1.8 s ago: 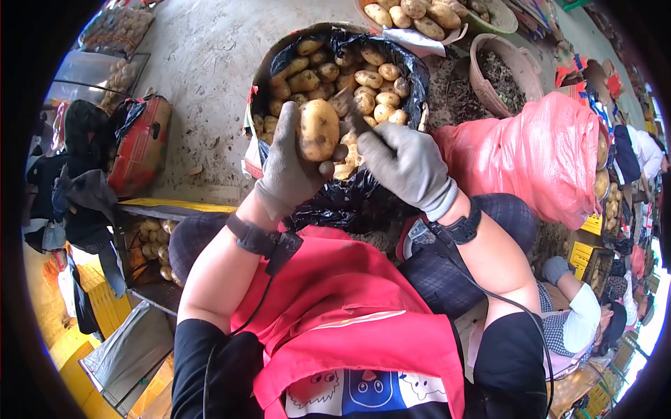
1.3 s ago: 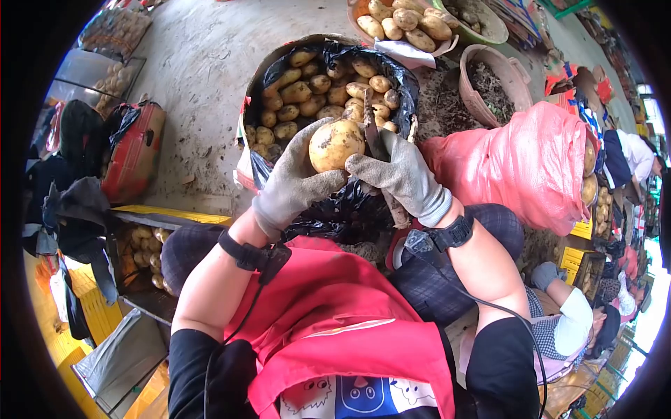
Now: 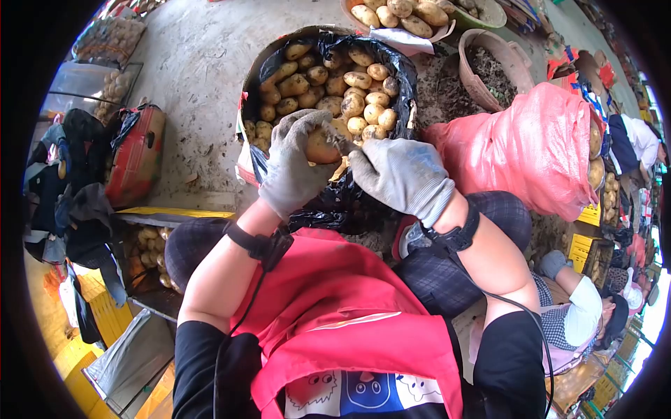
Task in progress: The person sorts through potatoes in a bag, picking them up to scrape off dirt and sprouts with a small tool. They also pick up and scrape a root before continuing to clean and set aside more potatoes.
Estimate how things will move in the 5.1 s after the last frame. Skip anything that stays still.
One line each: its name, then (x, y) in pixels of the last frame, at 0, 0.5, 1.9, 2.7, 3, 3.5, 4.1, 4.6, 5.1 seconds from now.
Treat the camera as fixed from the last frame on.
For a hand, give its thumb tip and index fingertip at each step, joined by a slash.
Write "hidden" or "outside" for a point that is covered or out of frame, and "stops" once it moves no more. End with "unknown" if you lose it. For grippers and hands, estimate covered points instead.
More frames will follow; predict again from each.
muddy wooden-handled knife: (344, 145) (403, 96) (436, 83) (416, 95) (418, 87) (411, 84) hidden hidden (435, 130)
plump yellow potato: (323, 142) (160, 139) hidden hidden hidden hidden hidden hidden hidden
round yellow potato: hidden hidden hidden (288, 96) (307, 109) (326, 76) (116, 338) hidden hidden
left hand: (335, 156)/(325, 116) (154, 154)/(159, 132) (280, 65)/(256, 78) (279, 95)/(284, 110) (311, 102)/(304, 103) (312, 66)/(328, 72) (95, 356)/(93, 297) outside (97, 170)/(115, 147)
right hand: (354, 158)/(373, 164) (399, 108)/(409, 118) (432, 94)/(421, 81) (411, 108)/(411, 99) (410, 104)/(415, 94) (412, 100)/(412, 102) (412, 103)/(405, 111) (405, 105)/(400, 108) (424, 105)/(416, 113)

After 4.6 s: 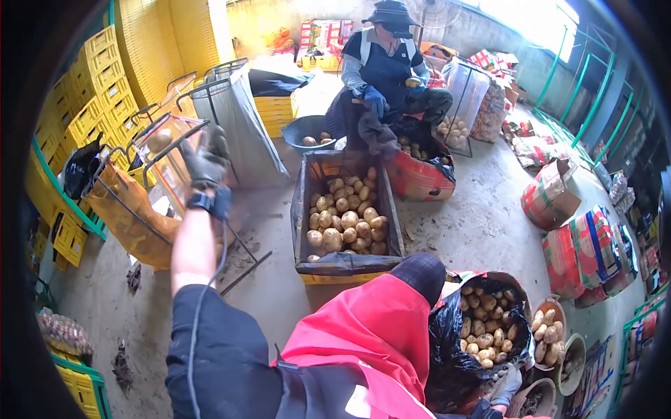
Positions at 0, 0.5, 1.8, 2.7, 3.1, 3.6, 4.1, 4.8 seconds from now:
muddy wooden-handled knife: hidden (520, 377) (526, 353) (509, 343) (500, 340) (500, 340) (512, 346) (506, 351)
large long muddy potato: hidden hidden (525, 313) (506, 336) (509, 332) (504, 331) (503, 339) (498, 342)
left hand: (187, 139)/(215, 130) (486, 205)/(491, 216) (526, 309)/(528, 304) (491, 352)/(516, 330) (504, 340)/(516, 330) (514, 321)/(514, 322) (495, 353)/(513, 334) (489, 352)/(510, 344)
right hand: (513, 365)/(509, 364) (528, 367)/(522, 367) (524, 356)/(521, 351) (500, 354)/(504, 353) (497, 344)/(495, 354) (501, 346)/(499, 354) (509, 350)/(505, 358) (505, 352)/(501, 360)

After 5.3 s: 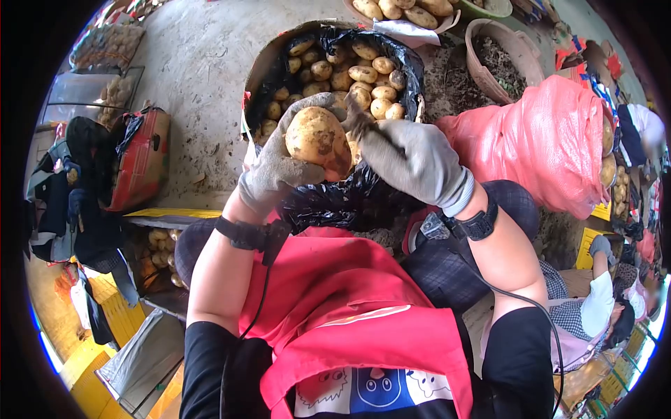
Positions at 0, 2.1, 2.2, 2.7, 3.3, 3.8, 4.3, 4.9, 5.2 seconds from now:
muddy wooden-handled knife: (362, 126) (455, 112) (451, 109) (456, 73) (414, 75) (343, 171) (354, 140) (362, 136) (356, 136)
large dirt-patched potato: hidden (334, 109) (334, 109) (366, 90) (364, 73) (336, 162) (335, 121) (341, 140) (335, 136)
left hand: (324, 181)/(330, 102) (152, 239)/(156, 227) (143, 186)/(149, 169) (370, 107)/(359, 83) (343, 104)/(360, 71) (330, 177)/(328, 114) (341, 155)/(333, 97) (361, 157)/(338, 108) (353, 160)/(336, 110)
right hand: (360, 147)/(375, 154) (462, 80)/(441, 70) (458, 77)/(443, 65) (464, 57)/(449, 51) (424, 94)/(409, 93) (358, 174)/(372, 172) (364, 141)/(375, 144) (369, 145)/(382, 147) (368, 145)/(370, 146)

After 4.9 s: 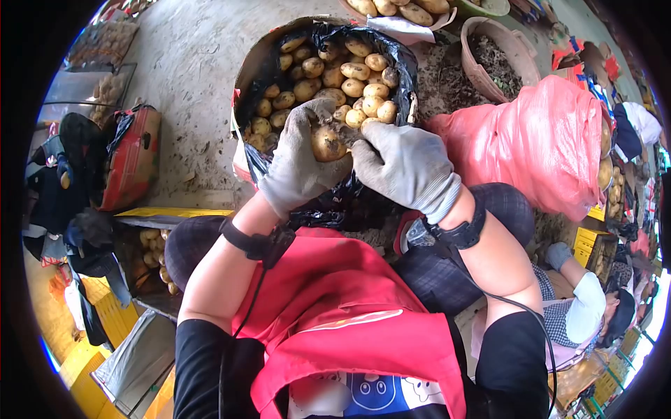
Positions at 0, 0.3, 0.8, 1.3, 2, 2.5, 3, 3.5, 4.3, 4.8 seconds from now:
muddy wooden-handled knife: (351, 136) (345, 135) (369, 104) (353, 129) (339, 148) (350, 139) (337, 152) (335, 154) (351, 114) (347, 120)
large dirt-patched potato: (328, 140) (323, 136) (322, 120) (328, 133) (330, 131) (326, 131) (330, 131) (327, 131) (314, 124) (318, 132)
left hand: (351, 157)/(327, 106) (342, 160)/(325, 109) (338, 151)/(319, 90) (344, 147)/(330, 102) (345, 148)/(326, 102) (332, 143)/(326, 99) (350, 149)/(331, 104) (349, 151)/(326, 106) (295, 111)/(330, 110) (307, 122)/(340, 120)
right hand: (359, 145)/(372, 147) (357, 145)/(360, 146) (373, 127)/(361, 111) (361, 142)/(370, 143) (354, 155)/(368, 160) (359, 151)/(373, 152) (352, 154)/(367, 158) (348, 157)/(363, 160) (356, 128)/(363, 128) (355, 131)/(365, 131)

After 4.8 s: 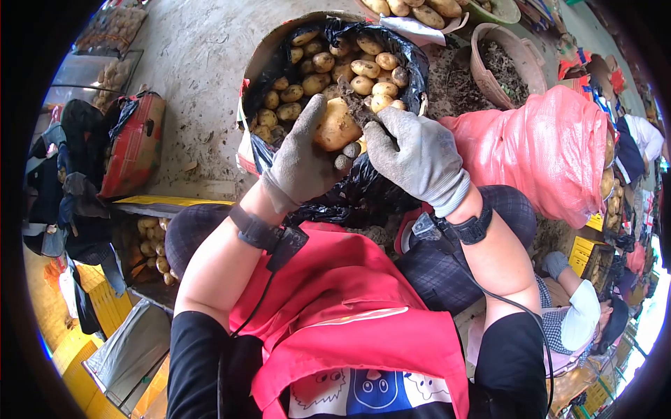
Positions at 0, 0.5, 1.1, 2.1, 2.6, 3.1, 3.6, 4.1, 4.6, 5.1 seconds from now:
muddy wooden-handled knife: (363, 114) (354, 118) (358, 107) (354, 108) (412, 90) (436, 105) (465, 127) (502, 159) (494, 60) (493, 48)
large dirt-patched potato: (335, 124) (342, 122) (340, 119) (340, 120) (326, 137) (117, 399) hidden hidden hidden hidden
smooth oval potato: (395, 110) (395, 110) (395, 110) (395, 110) (395, 110) (395, 110) (395, 110) (395, 110) (395, 110) (395, 93)
left hand: (321, 114)/(354, 114) (330, 93)/(357, 98) (324, 95)/(354, 100) (325, 94)/(358, 98) (299, 116)/(347, 111) (135, 416)/(96, 378) outside (82, 275)/(80, 253) (352, 92)/(355, 73) (394, 96)/(401, 82)
right hand: (370, 126)/(380, 127) (365, 128)/(378, 131) (365, 126)/(377, 127) (363, 125)/(378, 128) (408, 104)/(413, 116) (385, 116)/(383, 132) (398, 125)/(390, 138) (508, 85)/(461, 93) (492, 31)/(468, 37) (492, 31)/(473, 38)

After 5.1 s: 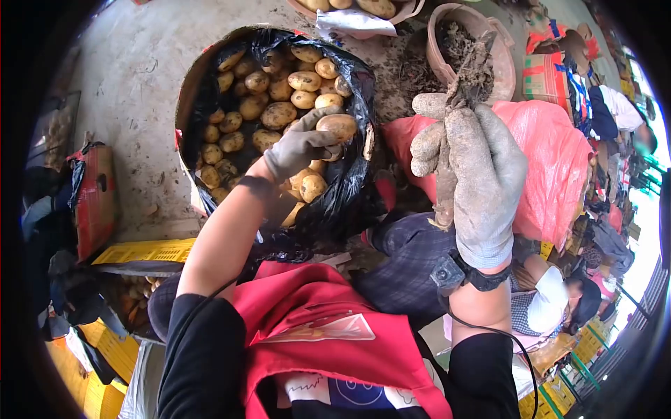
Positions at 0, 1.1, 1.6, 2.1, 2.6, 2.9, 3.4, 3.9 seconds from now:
muddy wooden-handled knife: (453, 136) (335, 260) (330, 281) (393, 291) (449, 250) (451, 243) (443, 211) (443, 186)
smooth oval potato: (337, 128) (286, 255) (317, 234) (310, 272) (107, 293) hidden hidden hidden
small yellow potato: (313, 188) (313, 188) (313, 188) (313, 188) (313, 188) (313, 188) (313, 188) (313, 166)
left hand: (334, 138)/(342, 111) (292, 301)/(269, 224) (329, 263)/(299, 221) (343, 309)/(290, 240) (116, 305)/(103, 280) (150, 302)/(157, 297) (256, 184)/(263, 148) (314, 175)/(318, 152)
right hand: (457, 110)/(427, 110) (344, 270)/(358, 265) (344, 287)/(359, 277) (364, 283)/(336, 252) (447, 225)/(447, 186) (469, 199)/(442, 171) (454, 155)/(434, 117) (465, 135)/(419, 117)

